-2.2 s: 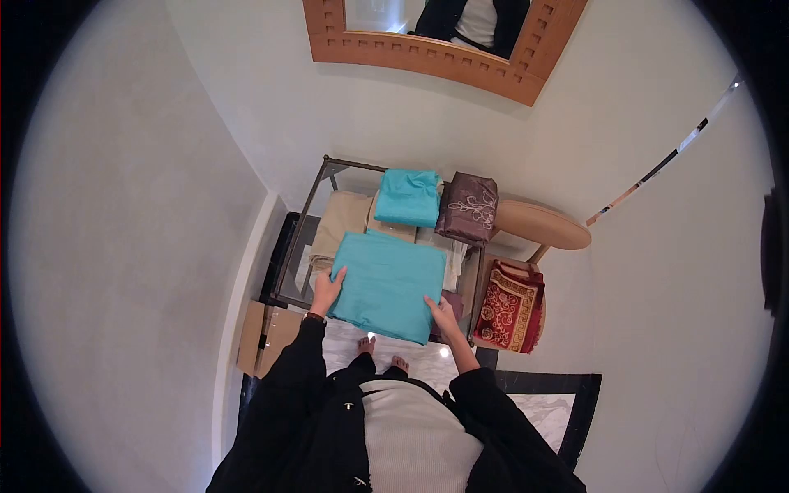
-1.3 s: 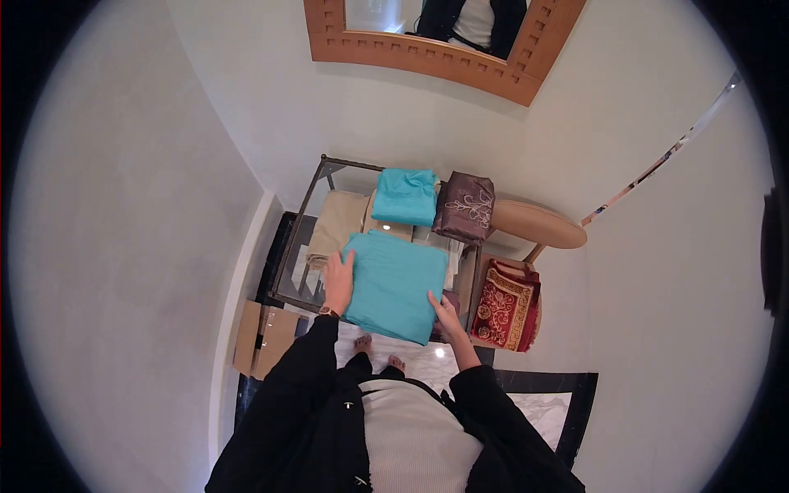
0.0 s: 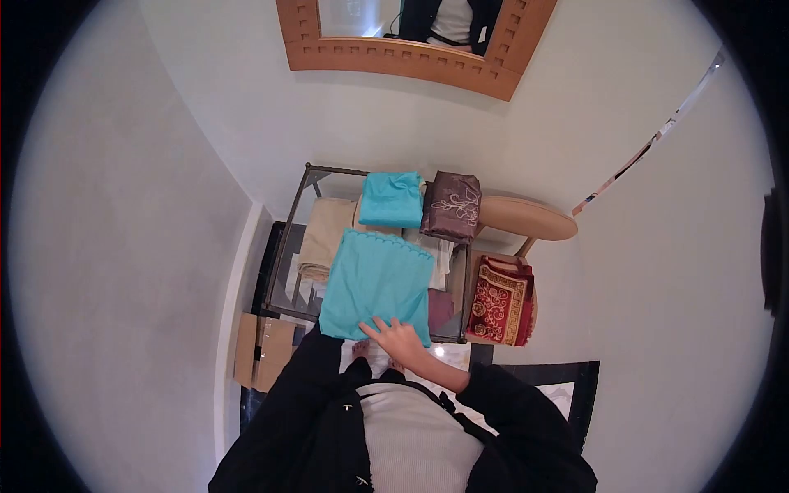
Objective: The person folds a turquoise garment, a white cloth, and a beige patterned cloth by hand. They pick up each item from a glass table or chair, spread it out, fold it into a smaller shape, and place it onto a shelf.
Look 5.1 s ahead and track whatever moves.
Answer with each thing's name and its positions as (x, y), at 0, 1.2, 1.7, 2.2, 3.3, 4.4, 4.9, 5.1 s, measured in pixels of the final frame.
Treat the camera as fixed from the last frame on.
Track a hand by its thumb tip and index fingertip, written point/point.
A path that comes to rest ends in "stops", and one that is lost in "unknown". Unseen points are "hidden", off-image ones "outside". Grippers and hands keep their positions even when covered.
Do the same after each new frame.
left hand: (338, 277)/(358, 271) (331, 324)/(353, 312) (337, 298)/(336, 290) (336, 282)/(331, 281) (379, 277)/(378, 253) (352, 285)/(343, 264) (353, 291)/(345, 288) (358, 302)/(361, 296)
right hand: (383, 337)/(364, 323) (421, 338)/(408, 310) (424, 305)/(422, 295) (415, 295)/(425, 290) (393, 270)/(401, 249) (388, 290)/(407, 275) (383, 294)/(390, 291) (393, 293)/(387, 300)

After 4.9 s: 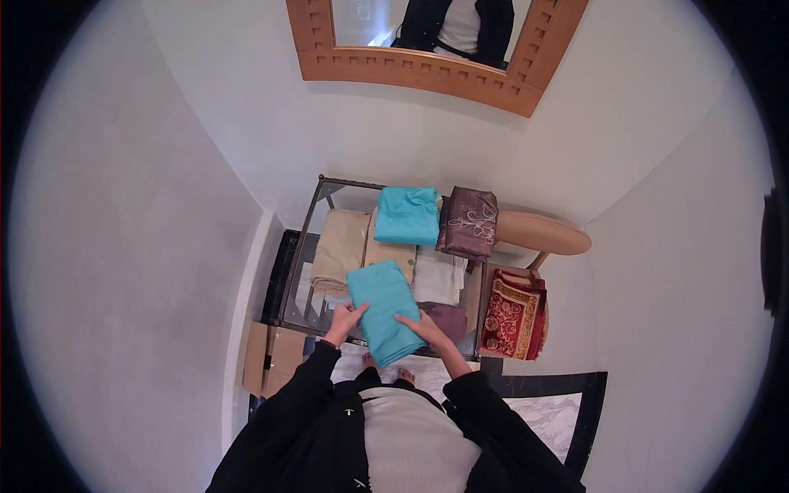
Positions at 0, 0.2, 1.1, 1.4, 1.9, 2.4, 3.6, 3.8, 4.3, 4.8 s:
turquoise cloth with scalloped trim: (386, 311) (390, 317) (399, 322) (398, 342) (399, 335) (391, 324) (403, 209) (403, 208) (382, 266) (381, 280)
folded turquoise cloth: (408, 216) (408, 216) (408, 216) (408, 216) (408, 216) (408, 216) hidden hidden (393, 303) (407, 306)
left hand: (368, 309)/(359, 305) (374, 322)/(376, 315) (378, 326)/(383, 314) (371, 332)/(377, 335) (383, 338)/(387, 323) (376, 324)/(377, 309) (387, 223)/(383, 200) (388, 220)/(380, 196) (367, 285)/(362, 285) (368, 286)/(367, 290)
right hand: (399, 315)/(405, 310) (409, 314)/(402, 318) (425, 324)/(418, 311) (432, 330)/(433, 335) (439, 327)/(439, 335) (411, 321)/(422, 303) (416, 212)/(421, 201) (416, 214)/(420, 202) (400, 277)/(403, 263) (433, 251)/(438, 253)

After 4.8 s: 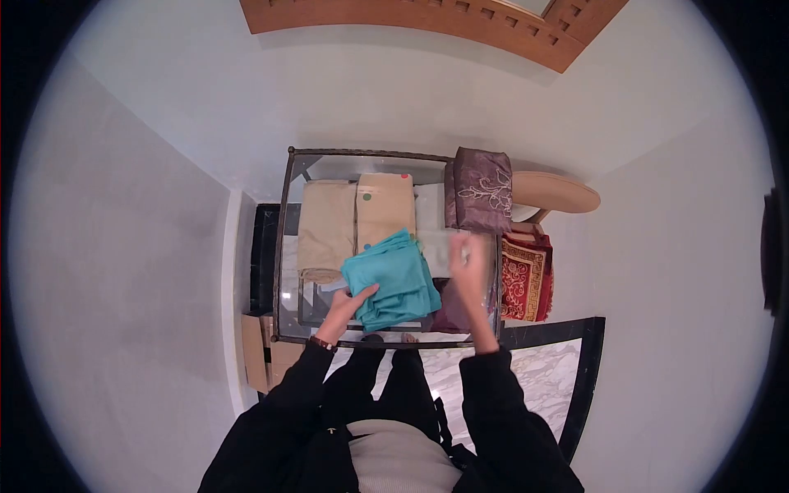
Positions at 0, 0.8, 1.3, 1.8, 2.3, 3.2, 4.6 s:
turquoise cloth with scalloped trim: (387, 276) (307, 362) (349, 428) (352, 445) (349, 432) (346, 302) (337, 295)
folded turquoise cloth: (422, 303) (350, 375) (389, 431) (384, 446) (382, 435) hidden hidden
brown embroidered cloth: (481, 190) (470, 208) (461, 328) (402, 371) (393, 301) (399, 301) (393, 297)
left hand: (374, 288)/(370, 288) (292, 379)/(293, 367) (339, 442)/(338, 431) (343, 455)/(341, 447) (341, 440)/(339, 433) (327, 304)/(324, 297) (344, 319)/(352, 297)
right hand: (452, 242)/(456, 242) (477, 228)/(501, 220) (468, 344)/(474, 325) (412, 378)/(413, 363) (404, 310)/(408, 299) (417, 297)/(421, 298) (378, 302)/(387, 283)

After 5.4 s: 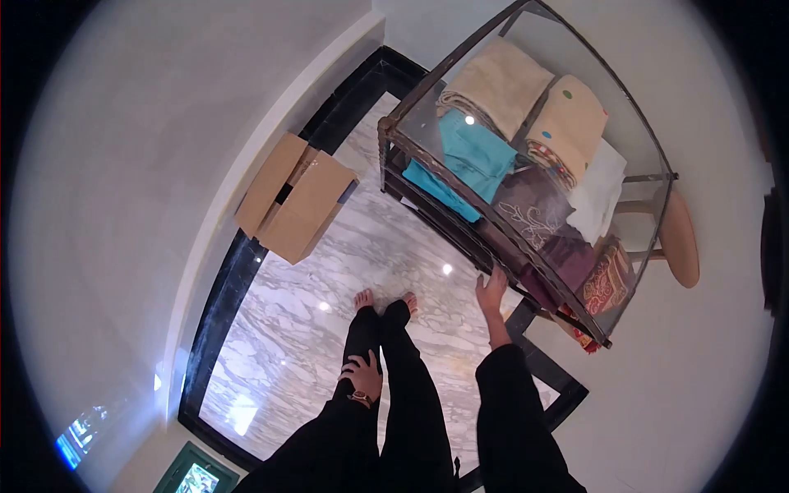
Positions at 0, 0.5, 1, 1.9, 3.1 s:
pale blue-grey cloth: hidden hidden hidden (514, 240) (504, 266)
left hand: (378, 372)/(368, 350) (389, 270)/(374, 255) (399, 230)/(387, 216) (396, 227)/(385, 213) (495, 251)/(499, 252)
right hand: (479, 277)/(491, 261) (506, 254)/(522, 243) (515, 232)/(529, 226) (530, 238)/(545, 236) (493, 276)/(513, 273)

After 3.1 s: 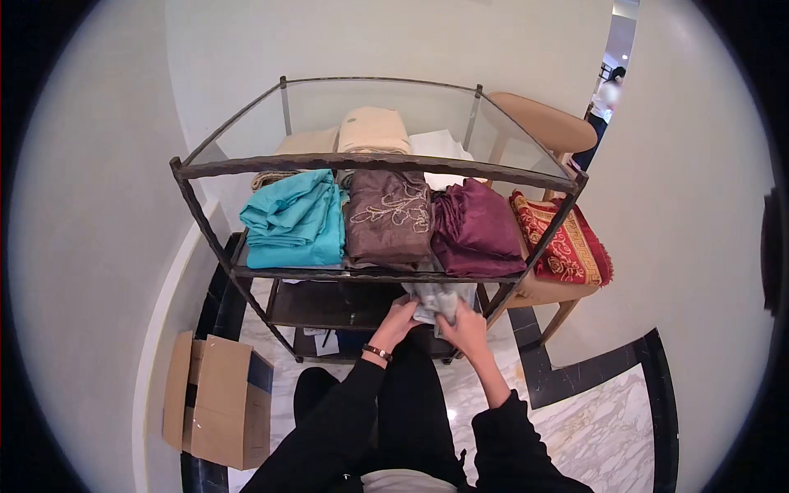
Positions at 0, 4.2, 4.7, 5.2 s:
pale blue-grey cloth: (439, 299) (559, 216) stops

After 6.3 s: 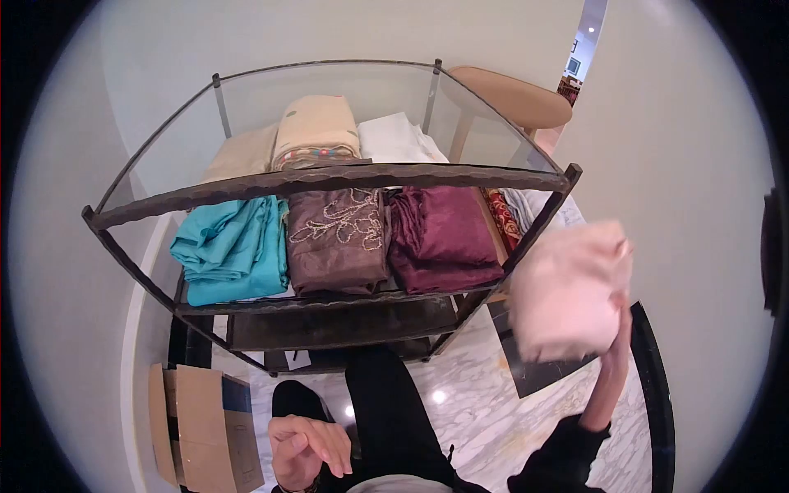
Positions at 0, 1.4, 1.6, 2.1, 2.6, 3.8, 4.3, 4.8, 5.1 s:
light pink cloth: (568, 291) (558, 208) (560, 207) (575, 202) (575, 202) (575, 202) (575, 202) (575, 202) hidden
folded white cloth: (399, 141) (399, 141) (399, 141) (399, 141) (398, 146) (421, 142) (469, 143) (564, 121) (563, 194)
left hand: (292, 434)/(325, 460) (281, 421)/(314, 448) (282, 421)/(315, 447) (289, 416)/(319, 441) (284, 402)/(313, 428) (291, 405)/(318, 429) (285, 408)/(312, 429) (301, 396)/(324, 417) (305, 386)/(326, 409)
right hand: (616, 294)/(603, 284) (583, 192)/(602, 185) (587, 188)/(599, 176) (458, 163)/(449, 163) (416, 151)/(428, 159) (447, 161)/(438, 138) (512, 176)/(503, 154) (591, 115)/(576, 117) (588, 192)/(580, 193)

